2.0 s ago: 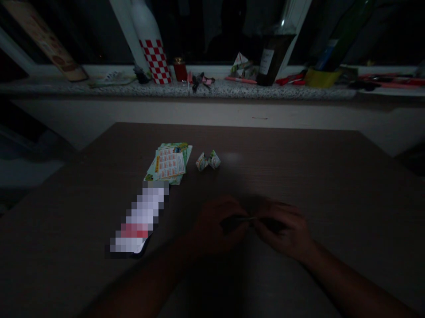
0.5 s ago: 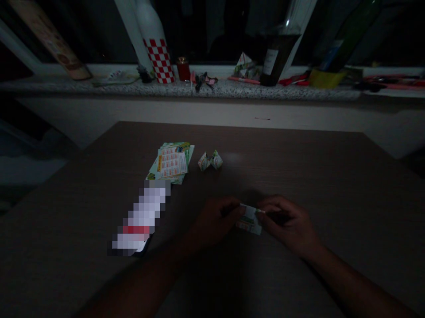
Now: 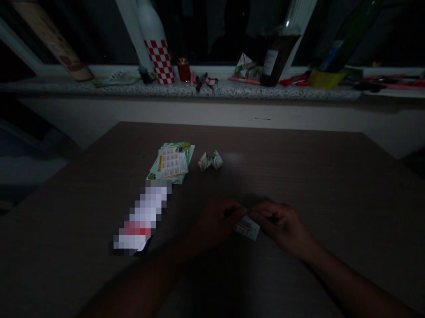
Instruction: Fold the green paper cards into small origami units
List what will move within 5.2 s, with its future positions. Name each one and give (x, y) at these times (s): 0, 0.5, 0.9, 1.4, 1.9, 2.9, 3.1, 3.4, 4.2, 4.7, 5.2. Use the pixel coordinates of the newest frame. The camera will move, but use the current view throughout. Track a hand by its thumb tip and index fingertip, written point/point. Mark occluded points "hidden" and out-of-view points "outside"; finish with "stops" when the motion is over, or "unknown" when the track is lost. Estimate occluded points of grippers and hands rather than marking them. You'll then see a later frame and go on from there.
small folded green printed paper card: (248, 226) (240, 214) (248, 200) (249, 201) (252, 207) (255, 210) (256, 212) (257, 216) (255, 215) (254, 217) (254, 214)
left hand: (246, 210)/(245, 220) (239, 197)/(239, 204) (240, 212)/(239, 197) (243, 216)/(241, 195) (246, 219)/(247, 211) (246, 212)/(250, 213) (247, 212)/(248, 215) (248, 212)/(247, 219) (247, 213)/(243, 205) (251, 212)/(252, 217) (248, 210)/(250, 215)
right hand: (250, 214)/(248, 220) (254, 218)/(246, 211) (264, 209)/(257, 202) (258, 215)/(255, 204) (258, 220)/(255, 209) (262, 212)/(259, 213) (263, 213)/(263, 218) (261, 211)/(266, 219) (260, 210)/(267, 219) (258, 208)/(268, 210) (253, 213)/(254, 224)

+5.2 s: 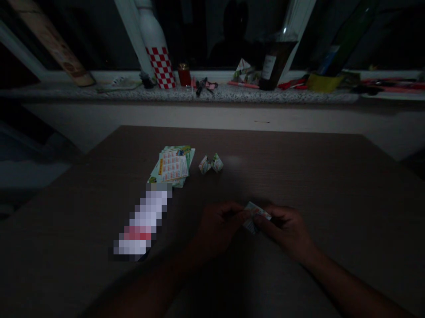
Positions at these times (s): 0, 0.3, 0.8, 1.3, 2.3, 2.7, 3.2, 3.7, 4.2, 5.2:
small folded green printed paper card: (255, 217) (256, 217) (251, 216) (250, 216) (262, 223) (262, 223) (263, 223) (265, 221) (263, 227) (245, 224)
left hand: (250, 213)/(251, 218) (250, 214)/(251, 220) (248, 211)/(247, 217) (247, 210)/(245, 218) (256, 223)/(255, 226) (255, 225)/(252, 235) (253, 221)/(248, 230) (253, 220)/(247, 228) (247, 219)/(244, 223) (247, 237)/(254, 221)
right hand: (254, 217)/(255, 228) (256, 217)/(255, 228) (260, 214)/(255, 228) (262, 214)/(261, 233) (256, 225)/(265, 241) (256, 226)/(264, 244) (258, 221)/(262, 239) (261, 221)/(265, 239) (285, 211)/(259, 212) (253, 218)/(249, 206)

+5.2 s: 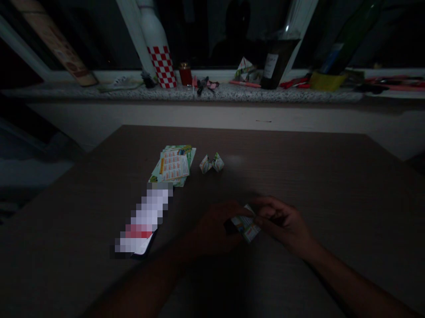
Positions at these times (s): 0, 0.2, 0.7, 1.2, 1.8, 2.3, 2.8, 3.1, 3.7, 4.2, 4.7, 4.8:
small folded green printed paper card: (246, 223) (246, 219) (248, 215) (248, 215) (243, 208) (250, 203) (249, 203) (251, 206) (251, 214) (249, 219) (254, 219) (255, 219)
left hand: (248, 237)/(255, 221) (249, 239)/(251, 208) (247, 220)/(249, 218) (246, 214)/(250, 216) (234, 201)/(236, 198) (243, 213)/(243, 205) (243, 208)/(245, 209) (245, 210)/(244, 215) (248, 212)/(242, 198) (248, 215)/(248, 217) stops
right hand: (254, 218)/(250, 206) (255, 213)/(252, 205) (253, 220)/(248, 218) (254, 214)/(251, 217) (261, 211)/(255, 201) (260, 212)/(257, 205) (258, 208)/(260, 213) (260, 208)/(265, 216) (257, 215)/(263, 221) (256, 218)/(265, 224) (251, 223)/(256, 236) (252, 224)/(256, 236)

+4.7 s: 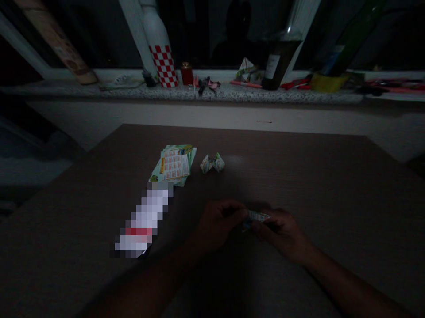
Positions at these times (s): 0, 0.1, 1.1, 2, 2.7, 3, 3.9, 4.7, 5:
small folded green printed paper card: (254, 219) (255, 219) (255, 223) (256, 219) (255, 215) (253, 212) (251, 204) (249, 209) (249, 210)
right hand: (252, 224)/(256, 236) (252, 224)/(256, 236) (264, 211)/(268, 242) (259, 222)/(267, 246) (251, 223)/(263, 244) (251, 225)/(265, 241) (268, 207)/(269, 228) (257, 214)/(260, 216) (263, 209)/(260, 217)

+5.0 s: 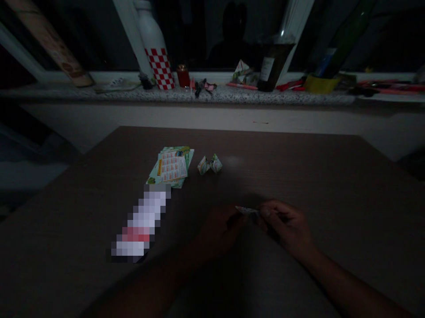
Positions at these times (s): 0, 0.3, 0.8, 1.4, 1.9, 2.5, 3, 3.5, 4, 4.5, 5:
small folded green printed paper card: (247, 211) (247, 213) (245, 217) (263, 225) (262, 224) (263, 229) (260, 235) (258, 239) (255, 235) stops
left hand: (246, 219)/(247, 224) (242, 219)/(246, 215) (239, 221)/(245, 217) (248, 224)/(251, 222) (252, 222)/(254, 221) (255, 228)/(253, 228) (260, 246)/(249, 231) (264, 255)/(259, 235) (265, 257)/(257, 232) (266, 252)/(260, 233) (267, 251)/(261, 236)
right hand: (261, 210)/(258, 217) (257, 209)/(256, 218) (251, 219)/(251, 217) (256, 221)/(256, 222) (256, 221)/(259, 222) (255, 226)/(259, 226) (253, 232)/(259, 232) (253, 235)/(262, 233) (255, 232)/(263, 230) (254, 231)/(264, 231) (254, 233)/(266, 235)

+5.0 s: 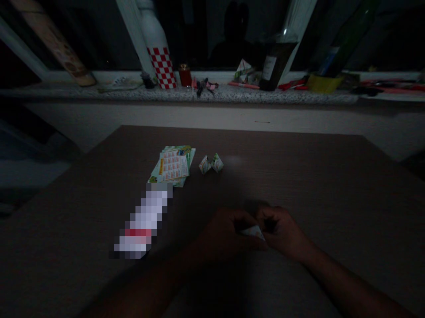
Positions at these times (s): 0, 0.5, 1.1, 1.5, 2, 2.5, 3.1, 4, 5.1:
small folded green printed paper card: (254, 232) (247, 216) (245, 219) (244, 217) (247, 226) (251, 235) (250, 238) (251, 219) (248, 216)
left hand: (268, 250)/(262, 234) (260, 231)/(256, 221) (255, 222)/(249, 225) (250, 208)/(249, 223) (246, 207)/(247, 232) (257, 229)/(244, 242) (254, 222)/(247, 239) (249, 211)/(247, 230) (258, 224)/(255, 236)
right hand: (256, 232)/(267, 233) (252, 225)/(258, 226) (249, 228)/(249, 228) (253, 222)/(250, 232) (255, 222)/(256, 245) (258, 225)/(269, 247) (256, 223)/(260, 247) (260, 209)/(264, 232) (259, 213)/(266, 236)

